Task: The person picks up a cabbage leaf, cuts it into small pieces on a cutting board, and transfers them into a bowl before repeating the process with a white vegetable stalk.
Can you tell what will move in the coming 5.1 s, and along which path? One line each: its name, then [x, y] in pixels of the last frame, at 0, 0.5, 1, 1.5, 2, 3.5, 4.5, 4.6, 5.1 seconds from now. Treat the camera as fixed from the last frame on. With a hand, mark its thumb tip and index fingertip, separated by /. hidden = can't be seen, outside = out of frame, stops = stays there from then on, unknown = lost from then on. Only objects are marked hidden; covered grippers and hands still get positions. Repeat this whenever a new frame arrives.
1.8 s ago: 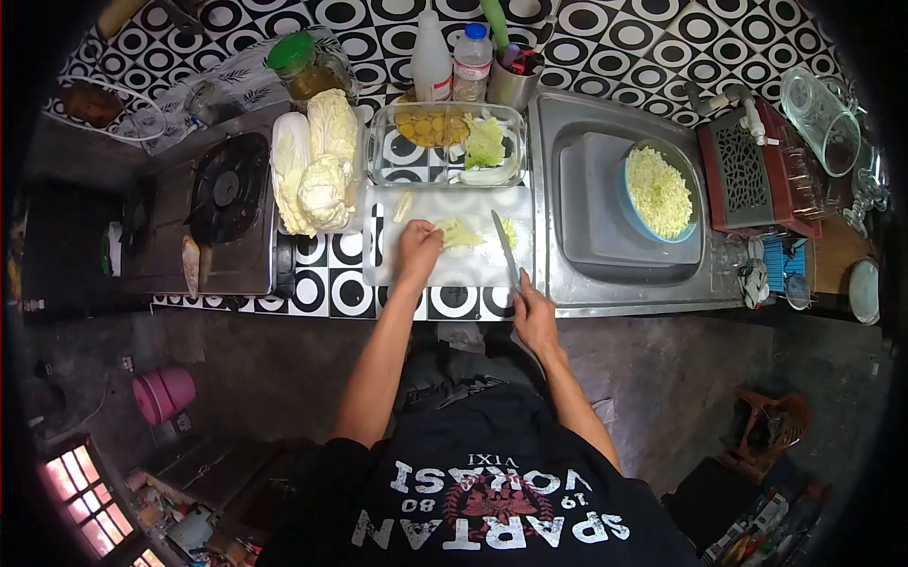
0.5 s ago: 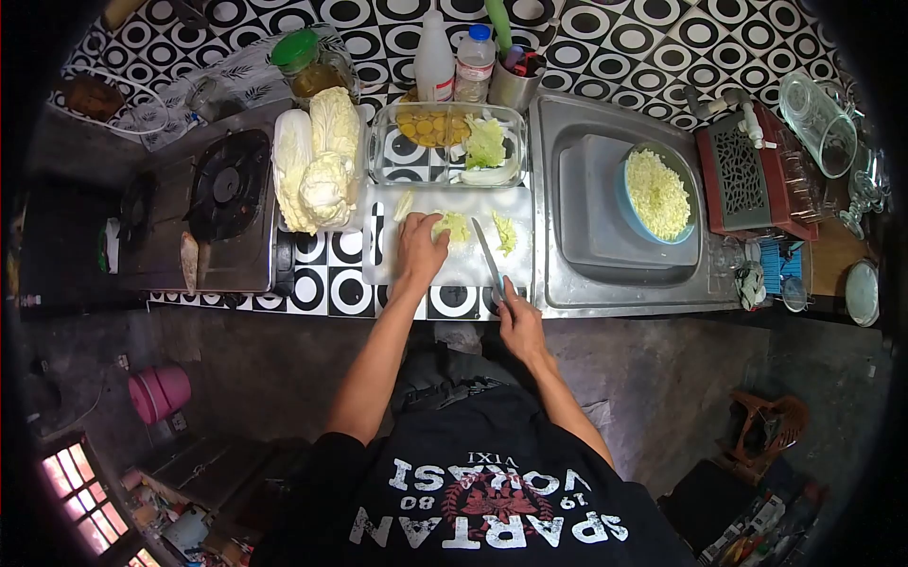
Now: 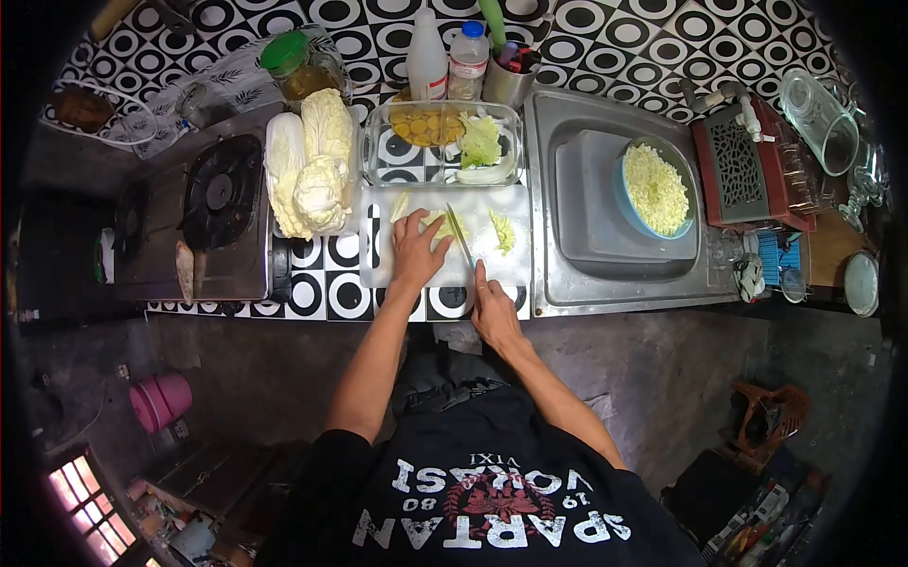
kitchen knife with blue handle: [464, 244] [462, 237] [465, 247] [455, 246] [455, 249] [447, 251] [445, 241] [441, 236] [529, 255]
left hand: [448, 240]/[443, 220] [449, 240]/[445, 222] [447, 243]/[444, 225] [438, 239]/[434, 217] [439, 240]/[437, 224] [430, 237]/[431, 228] [430, 237]/[432, 230] [430, 239]/[431, 232] [466, 238]/[469, 232]
right hand: [481, 301]/[482, 261] [471, 302]/[480, 255] [472, 313]/[483, 266] [465, 311]/[471, 268] [469, 313]/[475, 266] [470, 309]/[467, 265] [466, 296]/[463, 257] [463, 294]/[462, 253] [516, 305]/[533, 281]

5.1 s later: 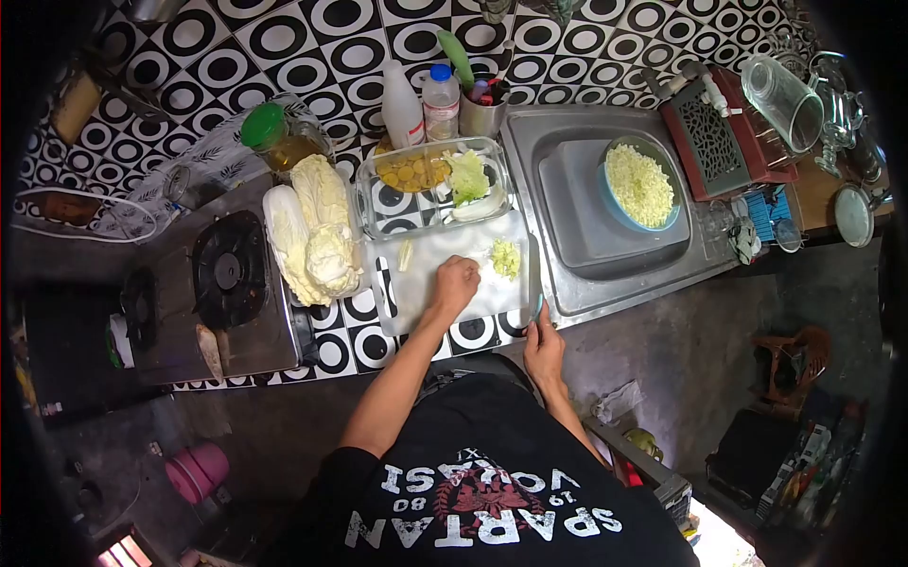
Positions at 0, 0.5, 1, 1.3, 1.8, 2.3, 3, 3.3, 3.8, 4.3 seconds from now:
kitchen knife with blue handle: [535, 276] [499, 283] [483, 291] [496, 288] [465, 290] [458, 287] [457, 302] [458, 282] [501, 315] [511, 293]
thin white vegetable stalk: [406, 255] [403, 249] [437, 267] [452, 261] [448, 263] [446, 264] [449, 261] [448, 261] [450, 260] [434, 250]
left hand: [473, 272]/[474, 266] [421, 261]/[414, 248] [435, 284]/[429, 271] [451, 275]/[446, 267] [446, 281]/[442, 267] [449, 281]/[445, 273] [448, 278]/[442, 276] [449, 279]/[441, 274] [458, 278]/[442, 265] [427, 269]/[425, 252]
right hand: [532, 325]/[543, 300] [515, 327]/[518, 301] [504, 336]/[502, 307] [510, 335]/[513, 309] [483, 337]/[486, 306] [467, 351]/[474, 307] [468, 376]/[468, 332] [464, 345]/[469, 301] [519, 371]/[518, 339] [528, 344]/[529, 317]

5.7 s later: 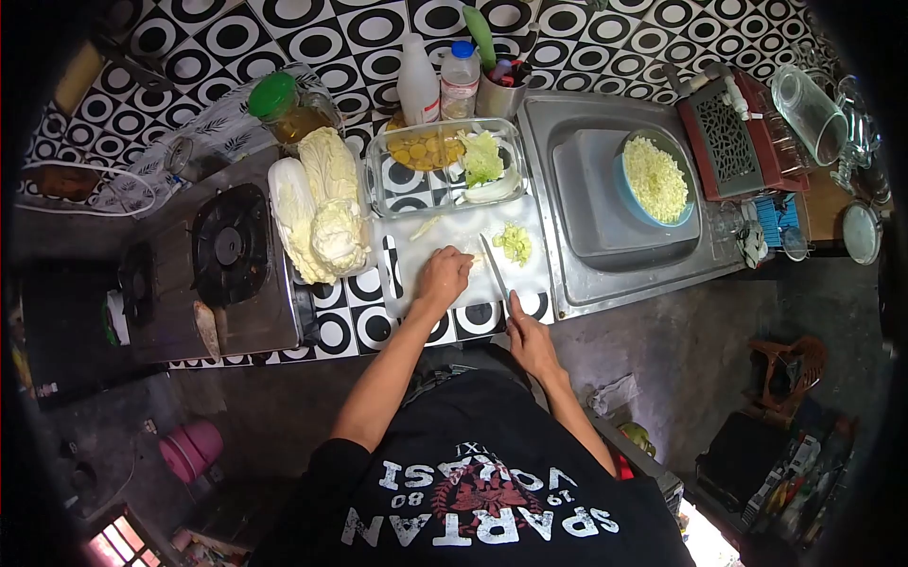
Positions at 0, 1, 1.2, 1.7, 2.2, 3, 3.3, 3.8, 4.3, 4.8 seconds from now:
kitchen knife with blue handle: [497, 272] [529, 268] [530, 272] [509, 275] [528, 267] [519, 262] stops
large green cabbage leaf: [481, 159] [481, 159] [481, 159] [481, 159] [481, 159] [483, 154] [478, 153] [412, 176] [414, 177] [419, 153]
left hand: [467, 267]/[470, 259] [459, 243]/[457, 233] [501, 253]/[493, 242] [495, 233]/[494, 220] [475, 188]/[472, 177] [481, 152]/[473, 154] [468, 131]/[466, 133] [415, 181]/[399, 177] [408, 188]/[399, 183] [415, 137]/[400, 132]
right hand: [512, 327]/[515, 291] [528, 316]/[539, 288] [532, 320]/[539, 291] [526, 324]/[527, 297] [537, 322]/[542, 296] [531, 308]/[534, 282] stops

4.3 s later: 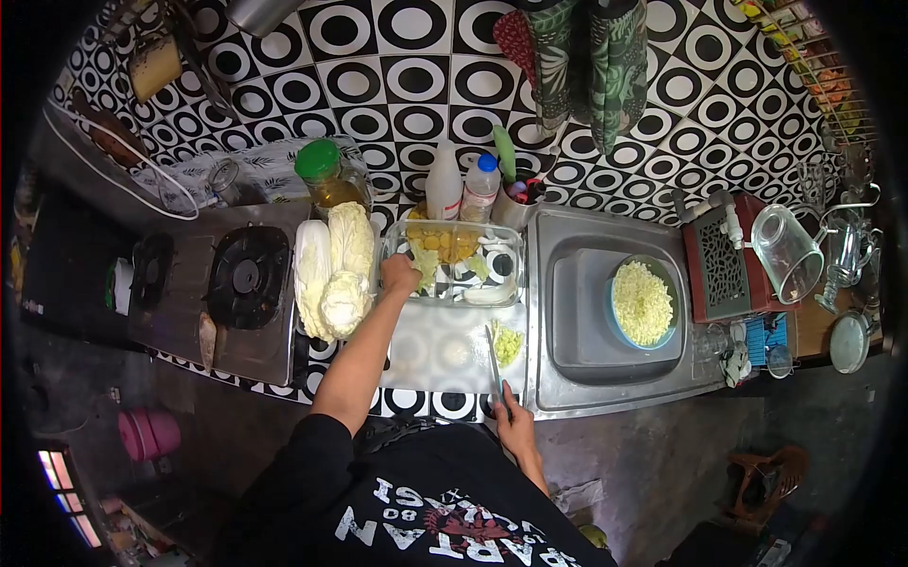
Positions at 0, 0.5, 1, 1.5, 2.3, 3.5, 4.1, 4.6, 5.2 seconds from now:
kitchen knife with blue handle: [494, 363] [494, 363] [494, 363] [487, 333] [453, 301] [460, 307] [516, 345] [531, 374] [470, 378]
large green cabbage leaf: [424, 265] [432, 247] [431, 247] [439, 251] [435, 252] [451, 258] [442, 277] [442, 337] [443, 338]
left hand: [416, 274]/[409, 268] [431, 233]/[420, 225] [429, 231]/[417, 217] [443, 238]/[436, 225] [438, 244]/[431, 232] [444, 244]/[456, 241] [445, 270]/[442, 258] [409, 344]/[403, 333] [421, 336]/[419, 329]
right hand: [498, 405]/[505, 383] [499, 405]/[505, 382] [498, 406]/[504, 384] [493, 378]/[498, 356] [455, 330]/[463, 306] [462, 343]/[468, 315] [509, 379]/[519, 355] [517, 414]/[530, 393] [472, 421]/[480, 401]

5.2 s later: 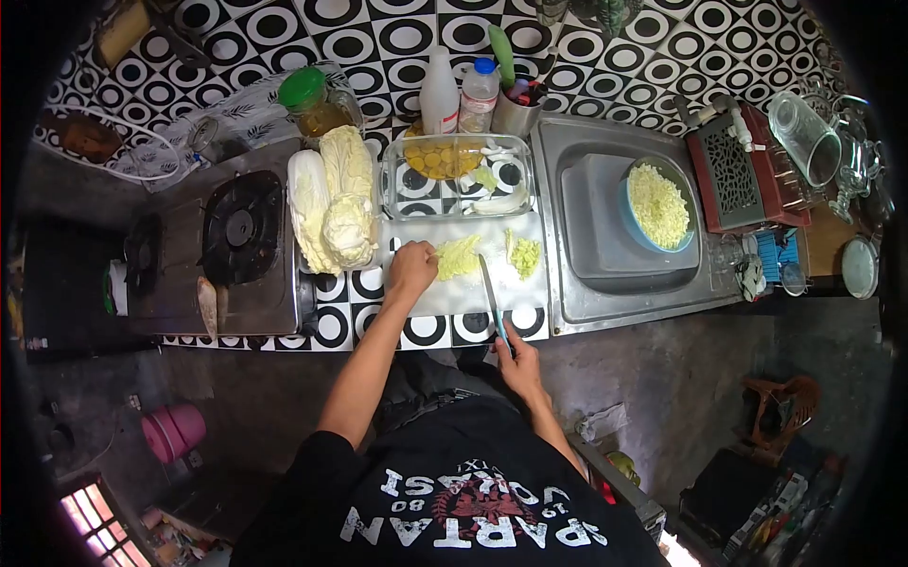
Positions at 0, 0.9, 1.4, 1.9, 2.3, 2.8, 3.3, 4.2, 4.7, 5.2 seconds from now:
kitchen knife with blue handle: [491, 295] [504, 297] [515, 295] [522, 301] [504, 296] [490, 299] [494, 292] [479, 307] [485, 316] [486, 305]
large green cabbage leaf: [457, 257] [470, 256] [478, 278] [479, 279] [462, 284] [462, 284] [460, 284] [460, 289] [465, 288] [466, 284]
left hand: [433, 256]/[430, 250] [460, 254]/[454, 251] [465, 273]/[451, 261] [462, 286]/[452, 282] [438, 286]/[425, 277] [436, 306]/[430, 299] [441, 300]/[432, 277] [464, 264]/[461, 263] [464, 271]/[460, 262] [460, 273]/[461, 263]
right hand: [499, 341]/[504, 319] [513, 341]/[517, 323] [522, 339]/[524, 322] [535, 345]/[535, 327] [511, 343]/[516, 320] [497, 346]/[504, 325] [494, 342]/[506, 318] [484, 362]/[496, 331] [500, 375]/[502, 339] [497, 361]/[504, 327]

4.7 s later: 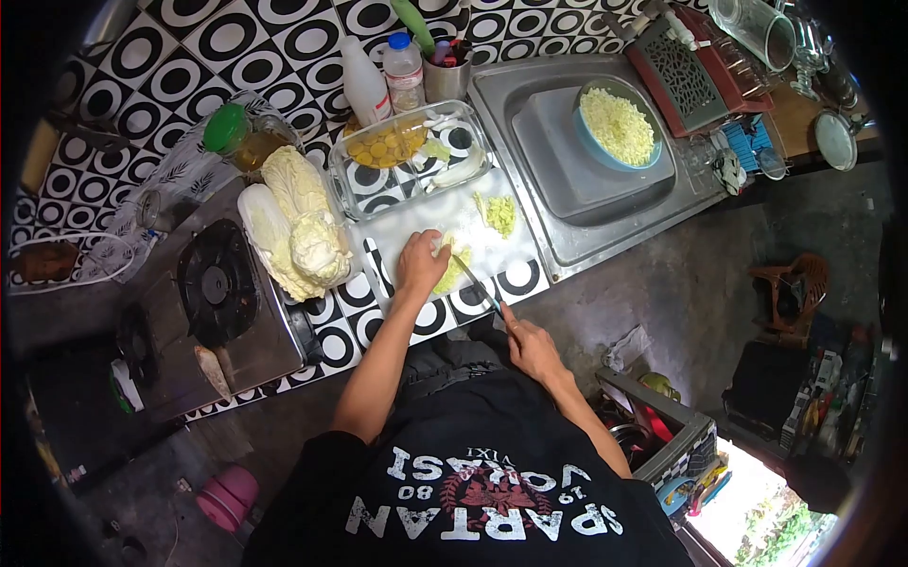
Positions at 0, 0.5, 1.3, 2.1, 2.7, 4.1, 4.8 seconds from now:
kitchen knife with blue handle: [480, 286] [477, 276] [467, 264] [468, 248] [463, 261] [452, 260] [495, 250]
left hand: [445, 249]/[438, 241] [441, 252]/[439, 242] [451, 262]/[440, 245] [445, 260]/[436, 242] [446, 266]/[435, 256] [443, 270]/[431, 248] [450, 253]/[440, 253]
right hand: [513, 339]/[503, 304] [506, 327]/[501, 292] [500, 316]/[489, 278] [495, 305]/[491, 265] [486, 319]/[485, 279] [474, 325]/[472, 279] [514, 302]/[517, 266]

